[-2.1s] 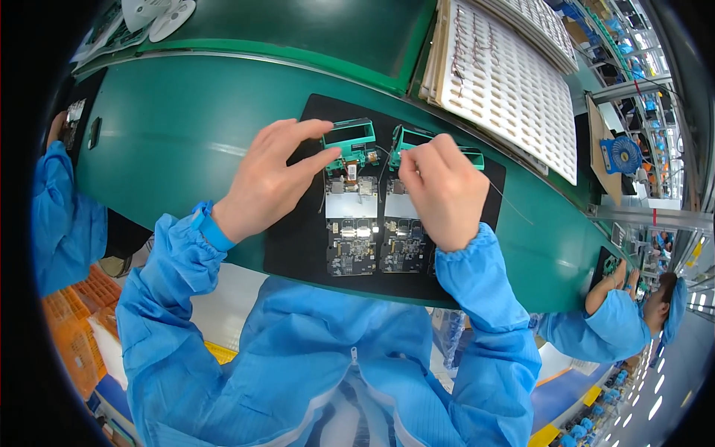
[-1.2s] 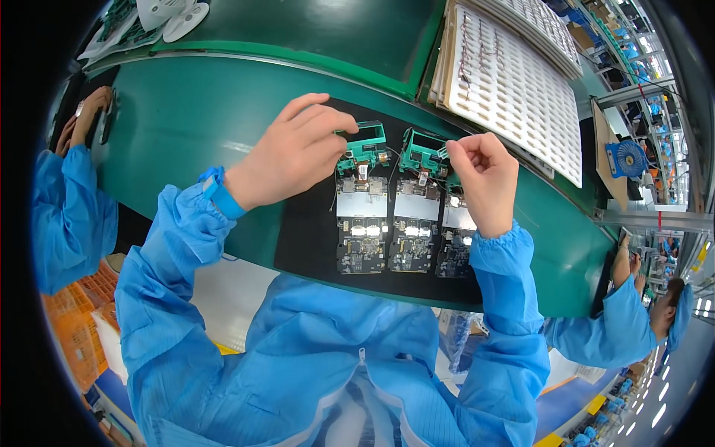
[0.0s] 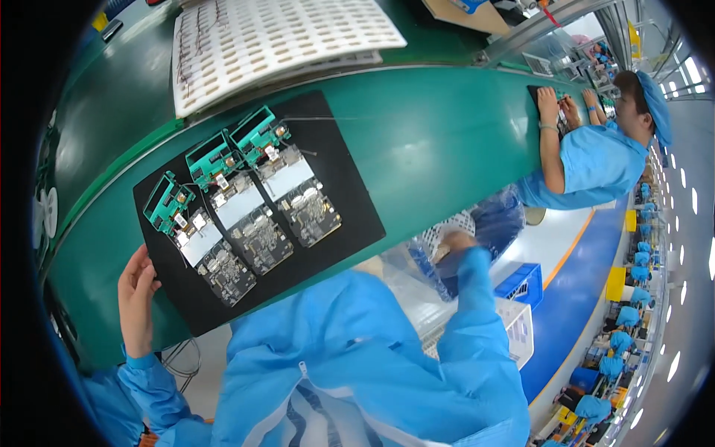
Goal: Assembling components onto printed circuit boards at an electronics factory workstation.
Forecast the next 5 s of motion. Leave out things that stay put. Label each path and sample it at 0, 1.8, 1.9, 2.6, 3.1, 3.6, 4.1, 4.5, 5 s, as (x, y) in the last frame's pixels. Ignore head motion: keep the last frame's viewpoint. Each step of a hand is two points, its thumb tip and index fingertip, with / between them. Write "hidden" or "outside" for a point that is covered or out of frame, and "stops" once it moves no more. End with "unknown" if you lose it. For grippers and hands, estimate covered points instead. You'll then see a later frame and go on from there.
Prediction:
black mat with three circuit boards: (255, 212) (487, 146) (487, 146) (487, 146) (487, 146) (487, 146) hidden hidden hidden
black mat with three circuit boards: hidden hidden hidden hidden hidden hidden (84, 150) (92, 139) (102, 247)
left hand: (146, 269)/(142, 246) (239, 254)/(259, 239) (239, 255)/(260, 239) (220, 271)/(241, 272) (243, 282)/(250, 255) (221, 291)/(226, 268) (83, 200)/(71, 209) (81, 208)/(79, 212) (137, 338)/(131, 313)
right hand: (452, 237)/(454, 230) (443, 245)/(423, 225) (372, 244)/(334, 226) (220, 268)/(194, 256) (236, 266)/(213, 261) (228, 268)/(209, 257) (221, 270)/(211, 261) (217, 273)/(206, 265) (189, 288)/(191, 279)

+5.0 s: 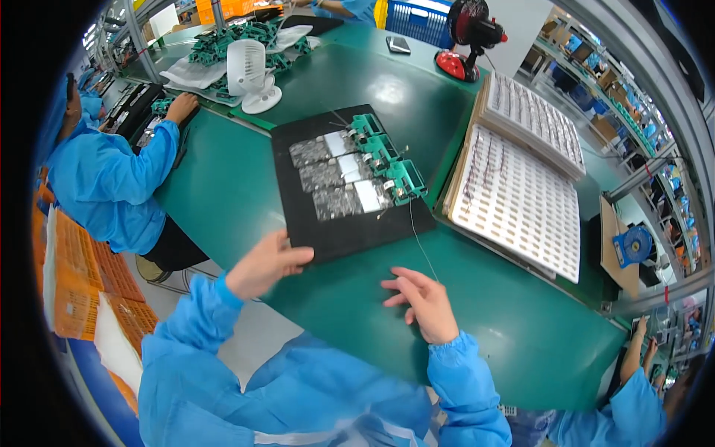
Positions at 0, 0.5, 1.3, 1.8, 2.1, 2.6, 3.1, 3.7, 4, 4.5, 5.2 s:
black mat with three circuit boards: (349, 181) (389, 281) (409, 287) stops
small black speakers with thin wires: hidden hidden hidden hidden hidden (491, 165) (485, 163) (491, 163) (497, 160) (472, 250) (458, 291)
left hand: (313, 254)/(318, 236) (348, 338)/(352, 334) (414, 255)/(442, 229) (417, 253)/(438, 227) (435, 221)/(450, 201) (442, 216)/(455, 208) (444, 218)/(454, 212) (437, 220)/(445, 214) (437, 220)/(447, 215) (454, 244)/(469, 236) (457, 280)/(462, 276)
right hand: (399, 282)/(391, 275) (462, 328)/(459, 335) (467, 285)/(474, 254) (513, 189)/(512, 191) (492, 159)/(505, 172) (488, 160)/(493, 168) (485, 163)/(492, 171) (493, 160)/(492, 163) (497, 161)/(495, 161) (469, 261)/(468, 266) (461, 304)/(463, 303)

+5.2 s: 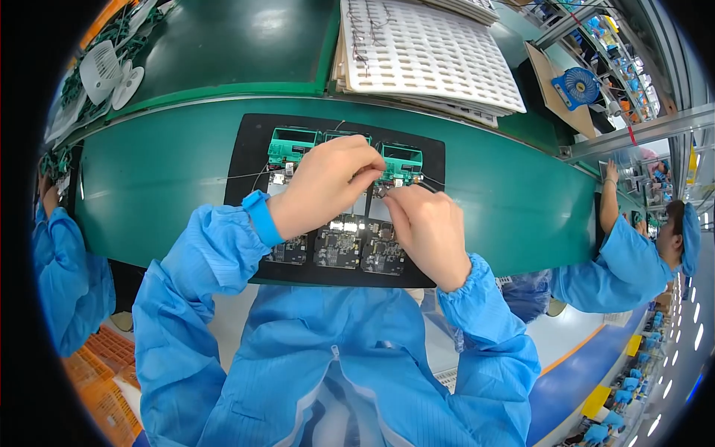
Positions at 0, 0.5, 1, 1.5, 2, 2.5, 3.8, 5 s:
small black speakers with thin wires: (382, 189) (395, 189) (395, 203) (379, 193) (327, 165) (329, 166) hidden hidden
left hand: (374, 175)/(377, 169) (387, 170)/(392, 162) (372, 179)/(395, 160) (350, 186)/(374, 163) (311, 165)/(313, 157) (316, 160)/(319, 155) (306, 176)/(322, 148) (282, 126)/(297, 91)
right hand: (393, 203)/(395, 202) (407, 193)/(410, 194) (408, 206)/(411, 194) (382, 197)/(384, 189) (330, 180)/(334, 171) (330, 179)/(338, 176) (407, 66)/(405, 60) (340, 63)/(345, 63)

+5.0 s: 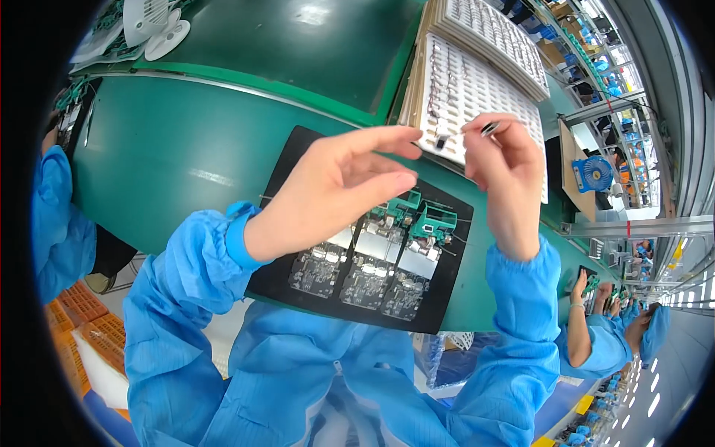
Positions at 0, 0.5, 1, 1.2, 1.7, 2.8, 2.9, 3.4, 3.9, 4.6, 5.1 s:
small black wired speaker: (488, 130) (353, 221) (335, 186) (337, 181) (334, 183) (338, 178) (338, 179) (343, 181) (337, 179) (334, 181) (329, 177)
small black wired speaker: (441, 143) (369, 225) (470, 178) (483, 132) (489, 137) stops
left hand: (403, 184)/(418, 146) (345, 222)/(354, 212) (323, 187)/(327, 182) (327, 181)/(330, 177) (326, 184)/(329, 177) (303, 185)/(339, 174) (303, 183)/(339, 174) (311, 183)/(346, 174) (311, 181)/(338, 173) (311, 184)/(326, 175) (313, 174)/(316, 169)
right hand: (467, 136)/(470, 137) (368, 240)/(373, 214) (472, 183)/(472, 167) (490, 140)/(491, 127) (394, 210)/(403, 196) (390, 211)/(392, 201) (424, 216)/(426, 209) (433, 230)/(438, 225) (425, 228)/(425, 226) (388, 216)/(389, 212) (378, 199)/(381, 201)

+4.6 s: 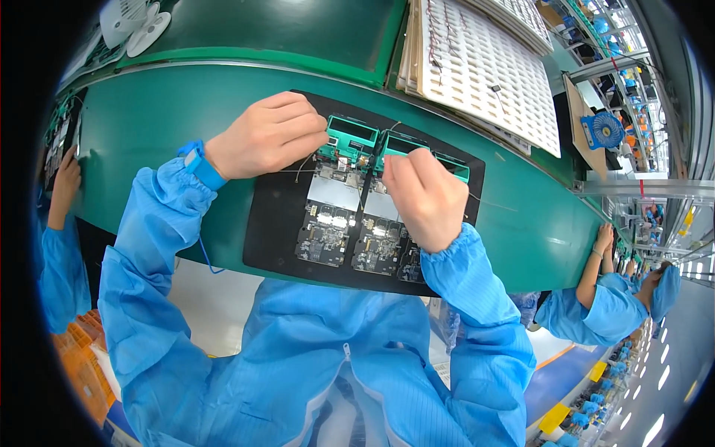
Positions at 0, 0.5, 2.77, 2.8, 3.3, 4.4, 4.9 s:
black mat with three circuit boards: (366, 199) (366, 199) (579, 249) (582, 251) (586, 242) stops
black mat with three circuit boards: hidden hidden (168, 163) (168, 163) (168, 163) (157, 173) (163, 172)
left hand: (307, 147)/(321, 135) (307, 134)/(309, 127) (543, 240)/(533, 200) (548, 243)/(539, 206) (538, 289)/(545, 268) (80, 176)/(80, 167) (83, 158)/(84, 152)
right hand: (395, 173)/(396, 168) (382, 157)/(385, 158) (523, 289)/(522, 290) (523, 292)/(522, 293) (521, 320)/(523, 318) (449, 13)/(464, 27) (458, 13)/(460, 21)

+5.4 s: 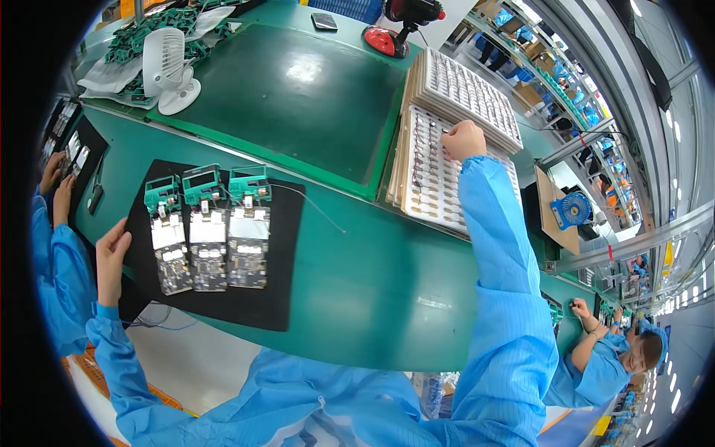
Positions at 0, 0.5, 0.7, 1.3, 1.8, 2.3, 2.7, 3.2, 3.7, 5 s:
black mat with three circuit boards: (214, 240) (273, 267) (287, 269) (376, 286) (382, 287) stops
bunch of small black wired speakers: (444, 136) (445, 137) (448, 136) (478, 238) (461, 307) (468, 283) (457, 277) (458, 282) (446, 298) (419, 272)
left hand: (124, 235)/(123, 219) (172, 285)/(167, 258) (187, 289)/(182, 262) (296, 303)/(292, 275) (453, 300)/(463, 290) (470, 264)/(471, 259) (467, 256)/(466, 254) (452, 267)/(463, 262) (430, 267)/(458, 258) (407, 271)/(416, 265)
right hand: (446, 136)/(448, 139) (446, 135)/(446, 146) (448, 132)/(447, 140) (480, 264)/(476, 268) (462, 321)/(458, 327) (472, 284)/(466, 289) (463, 279)/(455, 280) (468, 280)/(457, 281) (456, 298)/(448, 303) (421, 280)/(417, 282)

